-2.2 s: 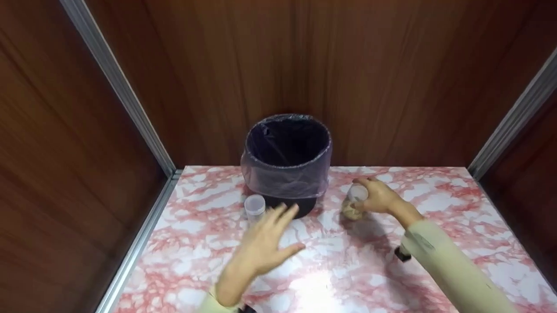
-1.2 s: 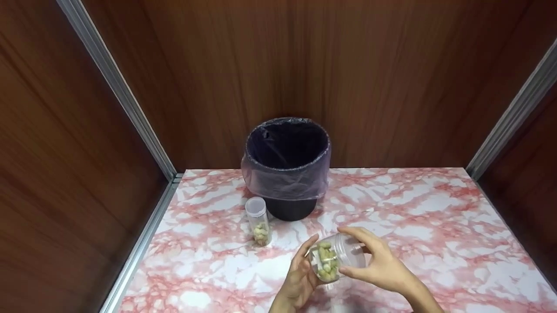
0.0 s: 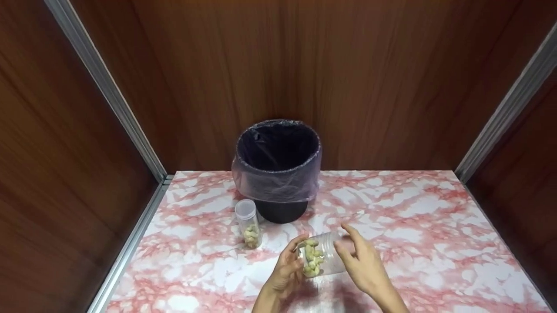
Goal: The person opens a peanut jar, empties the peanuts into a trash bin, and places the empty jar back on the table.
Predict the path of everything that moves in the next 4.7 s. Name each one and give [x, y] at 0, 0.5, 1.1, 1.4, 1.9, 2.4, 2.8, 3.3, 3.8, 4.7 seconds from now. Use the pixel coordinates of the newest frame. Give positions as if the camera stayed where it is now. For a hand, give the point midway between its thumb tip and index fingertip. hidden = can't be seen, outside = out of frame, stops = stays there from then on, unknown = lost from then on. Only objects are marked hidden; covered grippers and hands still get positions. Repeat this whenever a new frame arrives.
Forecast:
short wide clear jar: [320, 256] [312, 261] [314, 259] [310, 262] [311, 263] [315, 263] [312, 265] [305, 270] [298, 270] [256, 158]
wide translucent jar lid: [338, 251] [329, 258] [332, 255] [329, 259] [390, 262] [423, 272] [420, 273] hidden hidden hidden
pale peanuts: [312, 258] [303, 264] [306, 261] [302, 264] [301, 266] [305, 266] [303, 269] [296, 273] [289, 275] [247, 169]
left hand: [311, 243] [305, 250] [306, 250] [302, 251] [300, 253] [305, 254] [301, 254] [295, 260] [289, 260] [246, 154]
right hand: [340, 229] [330, 248] [328, 247] [332, 258] [389, 252] [424, 265] [415, 266] [347, 179] [316, 157] [316, 155]

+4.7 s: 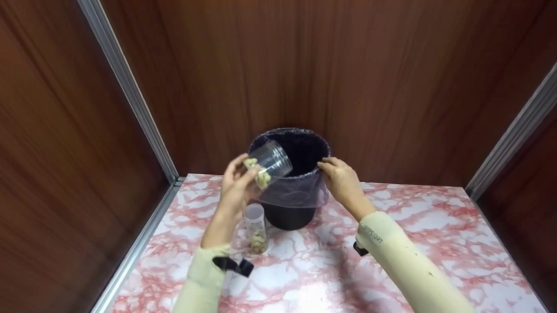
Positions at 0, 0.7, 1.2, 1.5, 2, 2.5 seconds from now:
short wide clear jar: [268, 163] [274, 155] [274, 156] [277, 146] [285, 148] [275, 145]
pale peanuts: [259, 173] [276, 165] [276, 166] [277, 156] hidden hidden
left hand: [258, 159] [272, 144] [274, 143] [275, 133] [285, 138] [271, 143]

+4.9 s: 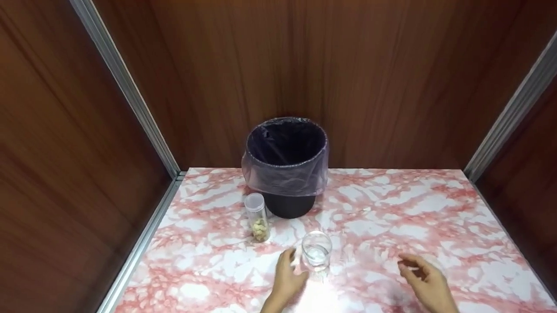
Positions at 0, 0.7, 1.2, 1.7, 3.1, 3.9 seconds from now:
tall narrow clear jar: [258, 218] [258, 218] [257, 221] [293, 223] [337, 243] [334, 251]
small translucent jar lid: [254, 201] [254, 201] [254, 202] [306, 205] [376, 240] [371, 250]
pale peanuts: [259, 230] [259, 230] [259, 232] [285, 234] [313, 249] [313, 255]
left hand: [305, 257] [291, 285] [290, 283] [287, 275] [309, 239] [309, 247]
right hand: [400, 255] [268, 202] [255, 203] [301, 202] [377, 223] [373, 242]

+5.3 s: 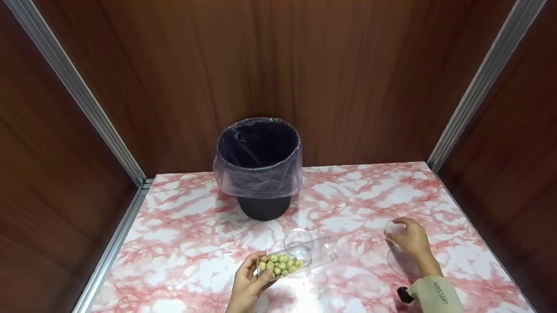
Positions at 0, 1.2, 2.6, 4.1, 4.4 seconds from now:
tall narrow clear jar: [298, 259] [280, 261] [227, 152] [231, 149] [233, 146]
pale peanuts: [279, 265] [264, 271] [237, 153] [251, 149] hidden
left hand: [274, 257] [258, 263] [214, 145] [222, 142] [221, 145]
right hand: [394, 224] [299, 155] [292, 153] stops

